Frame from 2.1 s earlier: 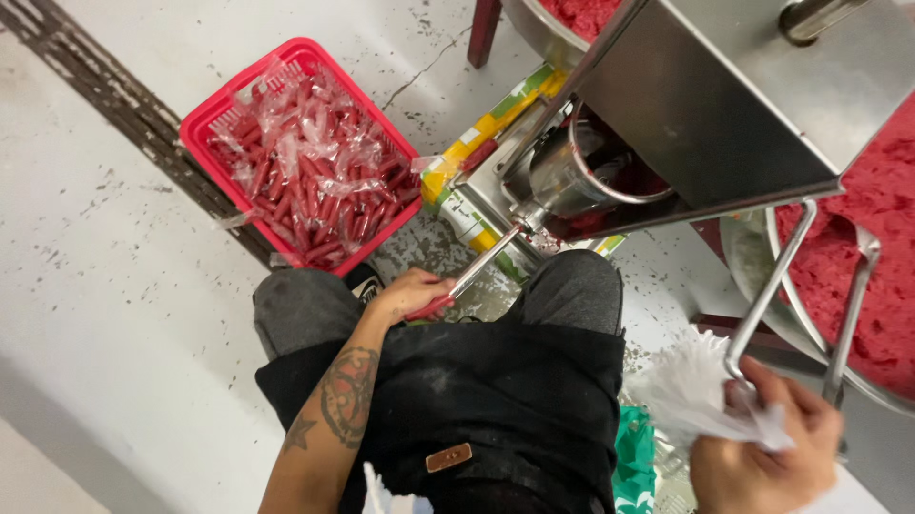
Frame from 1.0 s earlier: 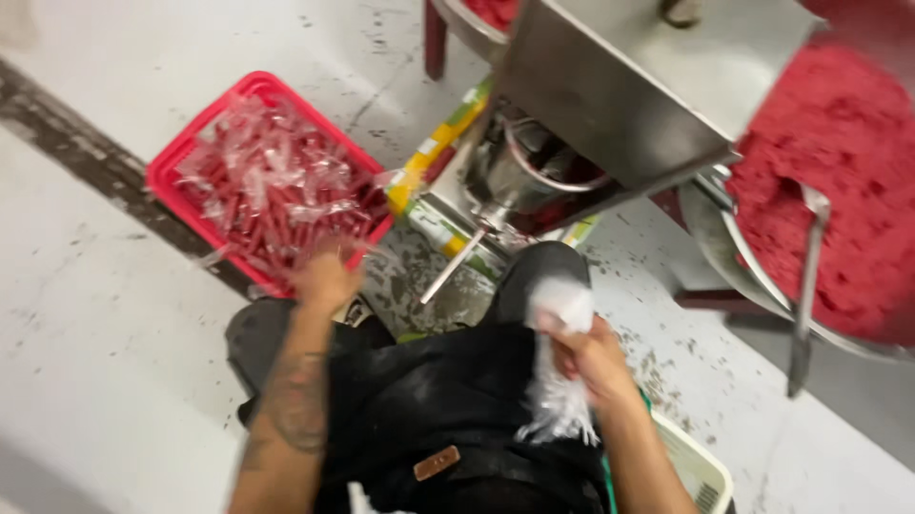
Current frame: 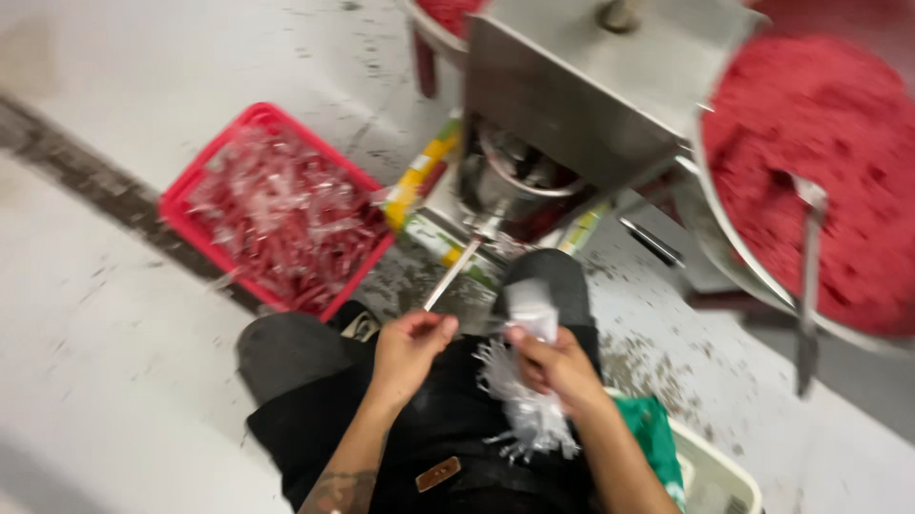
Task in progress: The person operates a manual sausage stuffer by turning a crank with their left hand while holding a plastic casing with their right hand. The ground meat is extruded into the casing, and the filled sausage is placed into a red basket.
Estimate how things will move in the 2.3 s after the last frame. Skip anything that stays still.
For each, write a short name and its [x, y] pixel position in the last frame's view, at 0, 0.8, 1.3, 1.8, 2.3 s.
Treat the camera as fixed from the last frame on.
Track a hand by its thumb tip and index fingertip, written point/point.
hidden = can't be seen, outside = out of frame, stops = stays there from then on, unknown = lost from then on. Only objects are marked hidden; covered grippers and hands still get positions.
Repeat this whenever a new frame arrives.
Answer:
bundle of clear plastic casings: [529, 374] [511, 382] [514, 390] [541, 364] [543, 362]
plastic sausage casing: hidden hidden [487, 340] [397, 342] [390, 315]
left hand: [455, 322]/[449, 327] [426, 388]/[422, 357] [462, 314]/[454, 323] [397, 310]/[396, 303] [394, 316]/[399, 309]
right hand: [510, 328]/[525, 354] [502, 327]/[490, 343] [519, 324]/[499, 332] [556, 301]/[544, 302] [556, 303]/[545, 304]

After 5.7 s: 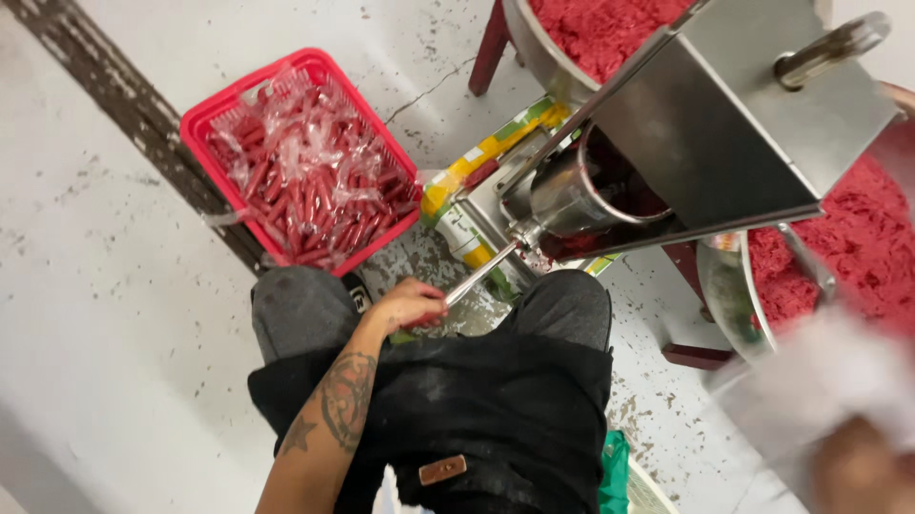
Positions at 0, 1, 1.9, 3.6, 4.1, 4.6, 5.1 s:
metal crank with black grip: hidden [666, 282] [666, 282] [835, 187] [718, 250] [700, 258] [731, 238]
bundle of clear plastic casings: hidden [529, 403] [553, 381] [850, 208] [671, 305] [661, 330] [683, 305]
plastic sausage casing: hidden hidden [407, 298] [458, 292] [433, 313] stops
left hand: [449, 304]/[448, 302] [543, 317]/[545, 305] [415, 295]/[414, 290] [467, 283]/[466, 292] [452, 293]/[454, 298] [446, 297]/[437, 297] [447, 300]/[442, 298]

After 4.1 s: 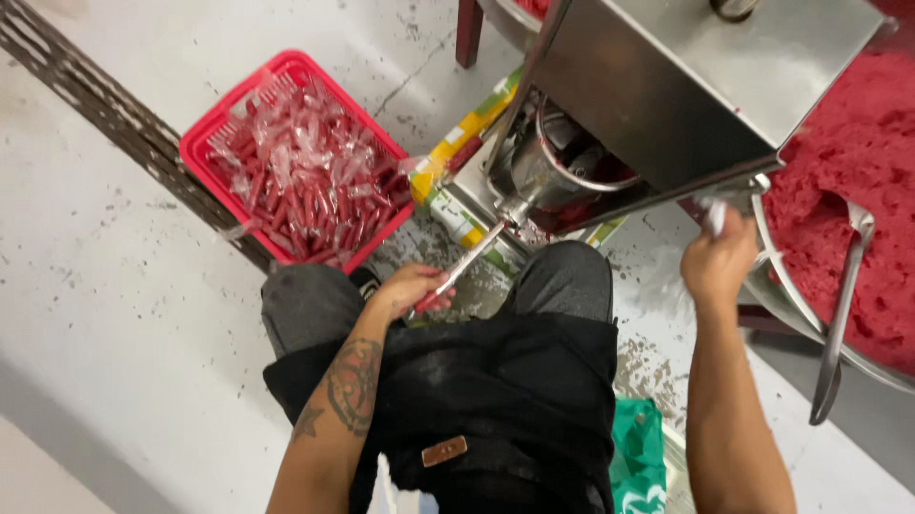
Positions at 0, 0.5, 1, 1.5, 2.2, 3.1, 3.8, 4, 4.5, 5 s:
metal crank with black grip: [722, 200] [701, 211] [735, 186] [818, 108] stops
bundle of clear plastic casings: [679, 264] [668, 292] [692, 263] [581, 394] [531, 397] [516, 385] [516, 380] [519, 381] [511, 385] [509, 385]
left hand: [448, 277]/[452, 280] [442, 281]/[437, 282] [442, 284]/[441, 282] [433, 287]/[432, 279] [535, 323]/[527, 297] [530, 325]/[504, 294] [514, 299]/[517, 284] [511, 297]/[520, 286] [508, 311]/[515, 289] [490, 301]/[494, 295]
right hand: [719, 235]/[713, 205] [692, 242]/[695, 230] [717, 209]/[719, 203] [626, 289]/[584, 319] [535, 338]/[519, 371] [510, 332]/[511, 333] [516, 329]/[526, 344] [520, 324]/[529, 344] [522, 326]/[526, 343] [536, 324]/[534, 334]

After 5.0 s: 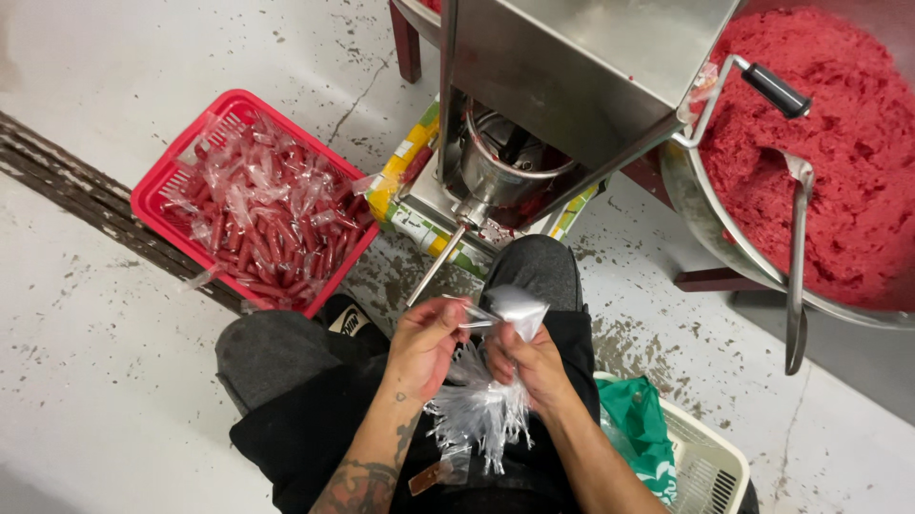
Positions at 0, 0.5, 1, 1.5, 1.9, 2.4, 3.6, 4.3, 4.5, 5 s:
metal crank with black grip: [728, 67] [728, 67] [728, 67] [728, 67] [704, 112] [636, 248] [661, 257] [621, 187] stops
bundle of clear plastic casings: [486, 385] [519, 363] [524, 359] [542, 348] [730, 159] [613, 336] [645, 344] [515, 403] [515, 409] [509, 394]
plastic sausage casing: [476, 317] [371, 312] [372, 305] [419, 280] [425, 273] [418, 296] [398, 321] [341, 275] hidden hidden
left hand: [455, 305]/[458, 298] [407, 313]/[393, 308] [380, 310]/[381, 308] [431, 275]/[426, 286] [439, 280]/[422, 285] [429, 281]/[434, 285] [413, 298]/[421, 308] [357, 285]/[345, 265] [360, 304]/[351, 289] [309, 366]/[292, 366]
right hand: [503, 320]/[504, 330] [561, 286]/[556, 327] [559, 289]/[556, 326] [594, 286]/[591, 305] [708, 136]/[727, 93] [636, 328]/[629, 303] [670, 327]/[685, 310] [525, 316]/[495, 311] [521, 320]/[489, 311] [509, 312]/[480, 312]

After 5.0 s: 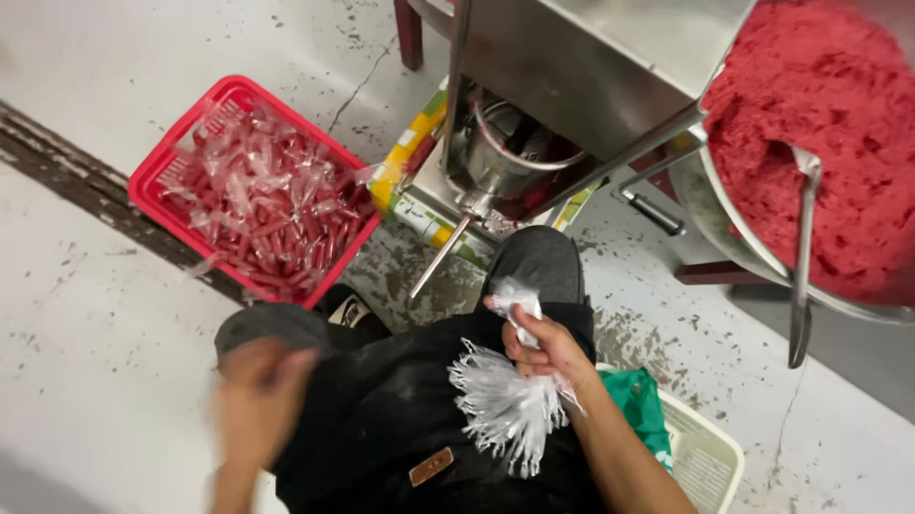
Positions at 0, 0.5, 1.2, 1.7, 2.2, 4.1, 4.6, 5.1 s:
metal crank with black grip: [633, 183] [633, 183] [633, 183] [633, 183] [633, 183] hidden hidden [706, 246]
bundle of clear plastic casings: [515, 388] [507, 398] [495, 382] [544, 356] [541, 353] hidden hidden [666, 346]
plastic sausage casing: hidden hidden [469, 328] [401, 308] [383, 288] [407, 303] [401, 314] [403, 306]
left hand: [315, 359]/[298, 358] [478, 310]/[453, 288] [453, 311]/[448, 308] [383, 305]/[382, 299] [384, 302]/[393, 290] [425, 281]/[427, 284] [418, 290]/[415, 293] [418, 302]/[425, 297]
right hand: [516, 307]/[486, 306] [501, 325]/[486, 358] [512, 302]/[493, 302] [574, 281]/[554, 284] [571, 280]/[551, 283] unknown

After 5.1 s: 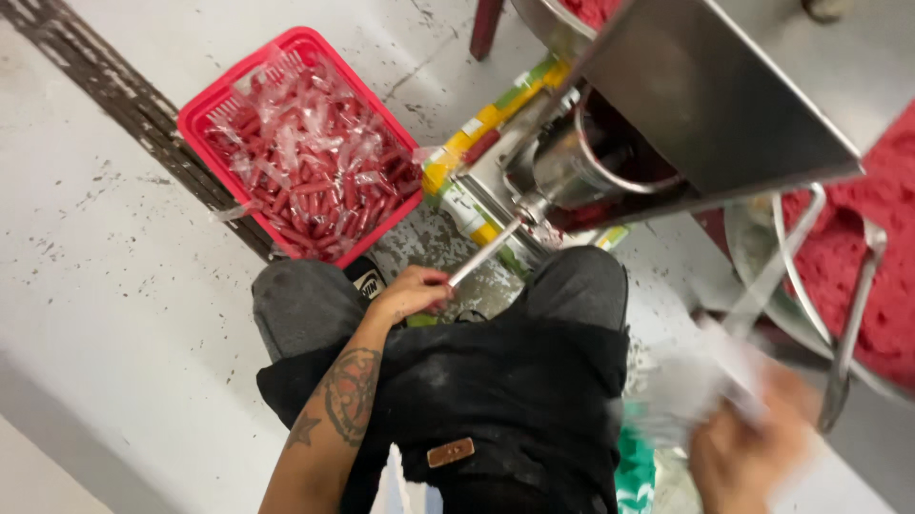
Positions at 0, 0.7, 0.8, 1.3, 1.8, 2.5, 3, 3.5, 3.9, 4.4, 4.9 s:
metal crank with black grip: [758, 293] [689, 242] [689, 242] [689, 242] [689, 242] [689, 242] [705, 300] [887, 143] [805, 167] [788, 184] [752, 158]
bundle of clear plastic casings: [693, 383] [533, 402] [537, 397] [534, 393] [565, 363] [564, 363] [636, 371] [892, 170] [739, 224] [719, 240] [753, 208]
plastic sausage casing: hidden hidden hidden [524, 321] [429, 291] [439, 290] [455, 278] [459, 276] [442, 286] [431, 298] [413, 301]
left hand: [448, 293]/[454, 289] [550, 325]/[536, 310] [541, 307]/[530, 301] [515, 295]/[519, 290] [429, 283]/[428, 276] [449, 292]/[445, 292] [470, 274]/[462, 284] [474, 264]/[475, 272] [463, 268]/[465, 272] [451, 279]/[454, 288] [436, 281]/[434, 284]
right hand: [741, 402]/[753, 383] [534, 337]/[528, 341] [536, 336]/[537, 339] [537, 330]/[542, 335] [607, 294]/[605, 319] [613, 301]/[602, 324] [677, 378]/[696, 342] outside [799, 188]/[820, 156] [779, 212]/[772, 180] [778, 156]/[795, 134]

